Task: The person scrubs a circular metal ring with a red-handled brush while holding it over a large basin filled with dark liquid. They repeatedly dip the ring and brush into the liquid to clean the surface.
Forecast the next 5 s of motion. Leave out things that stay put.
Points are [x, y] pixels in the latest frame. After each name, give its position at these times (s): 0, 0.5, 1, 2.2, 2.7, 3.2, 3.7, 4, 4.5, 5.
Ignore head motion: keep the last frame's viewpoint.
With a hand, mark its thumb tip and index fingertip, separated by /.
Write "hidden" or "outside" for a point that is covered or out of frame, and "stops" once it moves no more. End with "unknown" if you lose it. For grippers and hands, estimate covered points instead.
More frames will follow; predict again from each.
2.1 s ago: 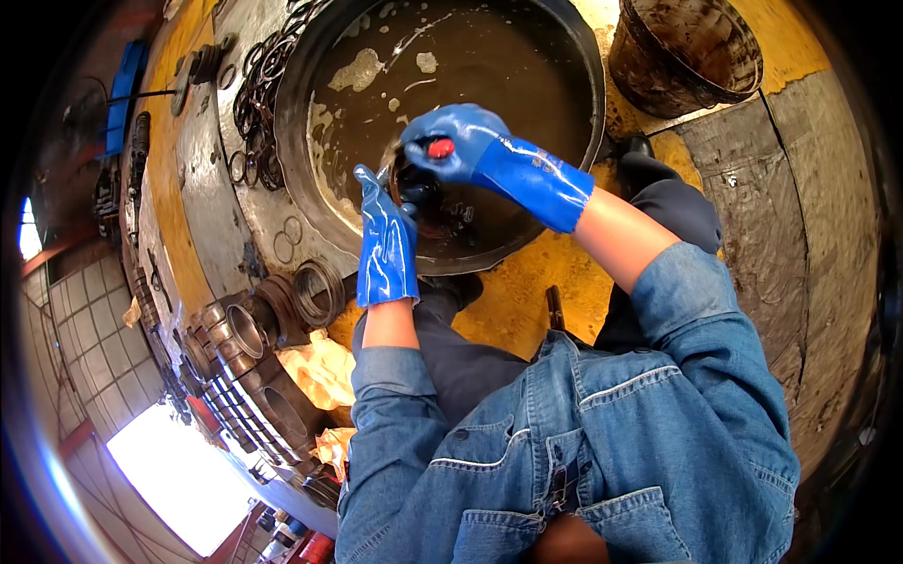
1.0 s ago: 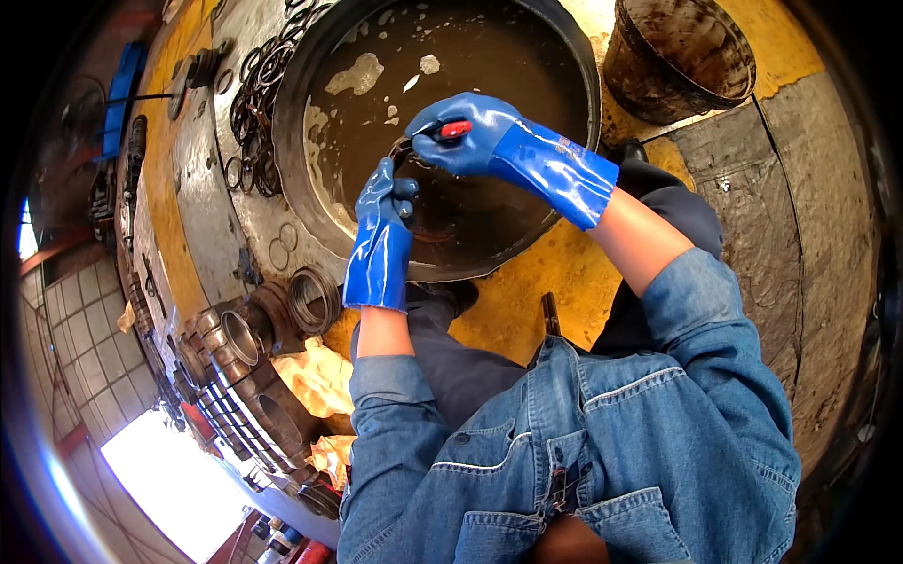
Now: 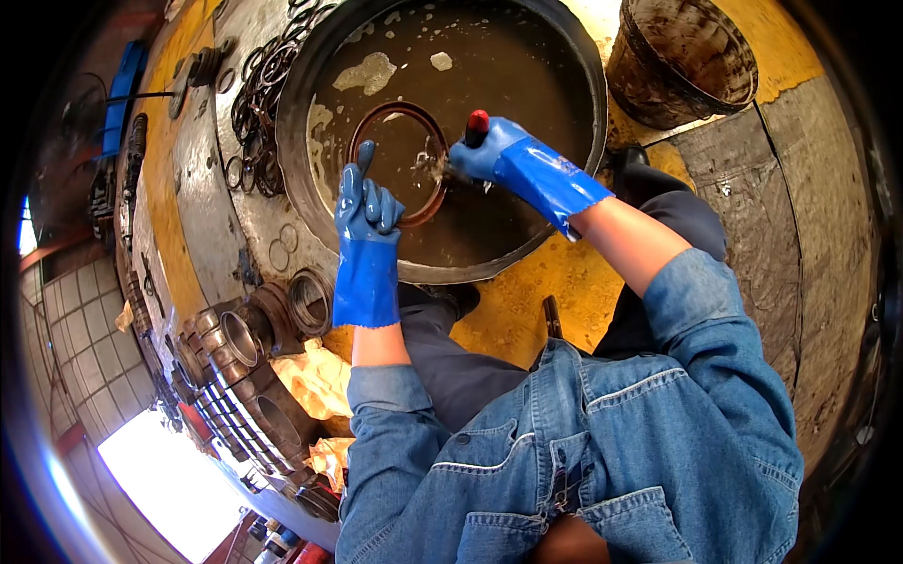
reddish-brown metal ring: [399, 164] [399, 170] [419, 161] [457, 157] [432, 182] [412, 182] [406, 169] [400, 172] [411, 164] [414, 167]
red-handled brush: [466, 147] [483, 139] [475, 142] [472, 159] [442, 149] [473, 126] [479, 127] [466, 177] [486, 117] [464, 140]
left hand: [346, 168]/[374, 147] [348, 166]/[371, 149] [380, 163]/[394, 152] [450, 177]/[437, 147] [385, 170]/[391, 159] [372, 175]/[378, 160] [365, 169]/[371, 151] [361, 170]/[366, 155] [372, 165]/[378, 146] [386, 161]/[385, 149]
right hand: [456, 152]/[473, 160] [475, 139]/[484, 143] [463, 153]/[471, 152] [489, 155]/[476, 147] [424, 154]/[416, 143] [464, 125]/[479, 131] [462, 132]/[473, 137] [453, 181]/[469, 188] [467, 120]/[475, 129] [442, 153]/[444, 155]

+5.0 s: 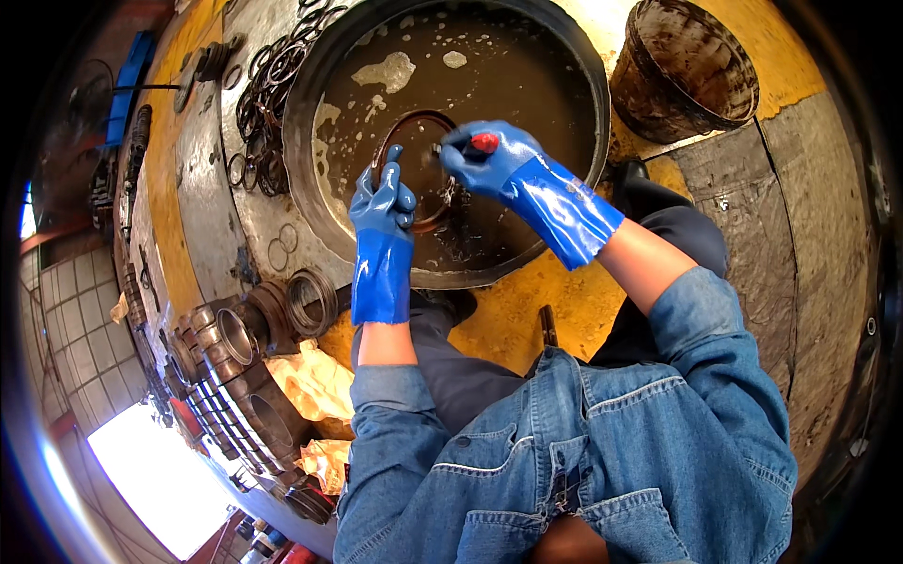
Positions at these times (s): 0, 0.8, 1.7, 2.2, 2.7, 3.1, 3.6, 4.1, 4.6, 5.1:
reddish-brown metal ring: [419, 172] [427, 169] [391, 149] [461, 160] [437, 149] [397, 179] [392, 173] [419, 200] [439, 192] [433, 187]
red-handled brush: [470, 148] [471, 135] [487, 152] [487, 164] [484, 111] [501, 96] [504, 126] [451, 151] [483, 138] [488, 132]
left hand: [392, 166]/[390, 154] [403, 165]/[401, 150] [330, 178]/[343, 149] [445, 183]/[430, 153] [421, 184]/[415, 170] [409, 186]/[404, 169] [342, 172]/[343, 159] [386, 175]/[392, 170] [375, 165]/[409, 162] [375, 162]/[406, 160]
right hand: [448, 160]/[449, 162] [449, 148]/[450, 150] [459, 153]/[477, 162] [497, 158]/[490, 150] [452, 118]/[461, 130] [483, 110]/[483, 134] [492, 125]/[489, 139] [450, 164]/[453, 158] [459, 141]/[461, 143] [465, 137]/[469, 133]

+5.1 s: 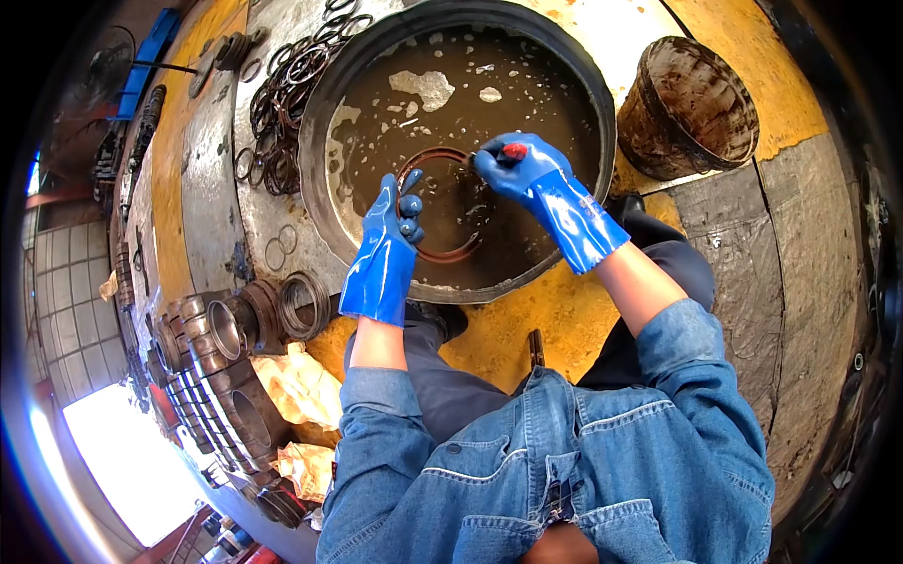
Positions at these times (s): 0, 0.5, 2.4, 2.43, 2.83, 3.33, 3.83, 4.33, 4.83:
reddish-brown metal ring: [439, 204] [431, 201] [422, 185] [422, 186] [434, 188] [452, 181] [446, 194] [445, 204] [444, 225]
red-handled brush: [498, 157] [492, 162] [489, 192] [489, 196] [491, 156] [484, 196] [509, 168] [483, 185] [480, 172]
left hand: [387, 174]/[416, 175] [377, 177]/[406, 174] [369, 178]/[400, 163] [369, 178]/[399, 163] [387, 171]/[412, 166] [399, 173]/[422, 167] [437, 185]/[436, 172] [422, 197]/[407, 177] [419, 212]/[422, 202]
right hand: [476, 160]/[480, 156] [485, 165]/[496, 167] [476, 195]/[490, 210] [475, 200]/[488, 216] [470, 161]/[470, 159] [476, 217]/[457, 205] [501, 162]/[508, 156] [470, 200]/[481, 210] [454, 185]/[460, 197]

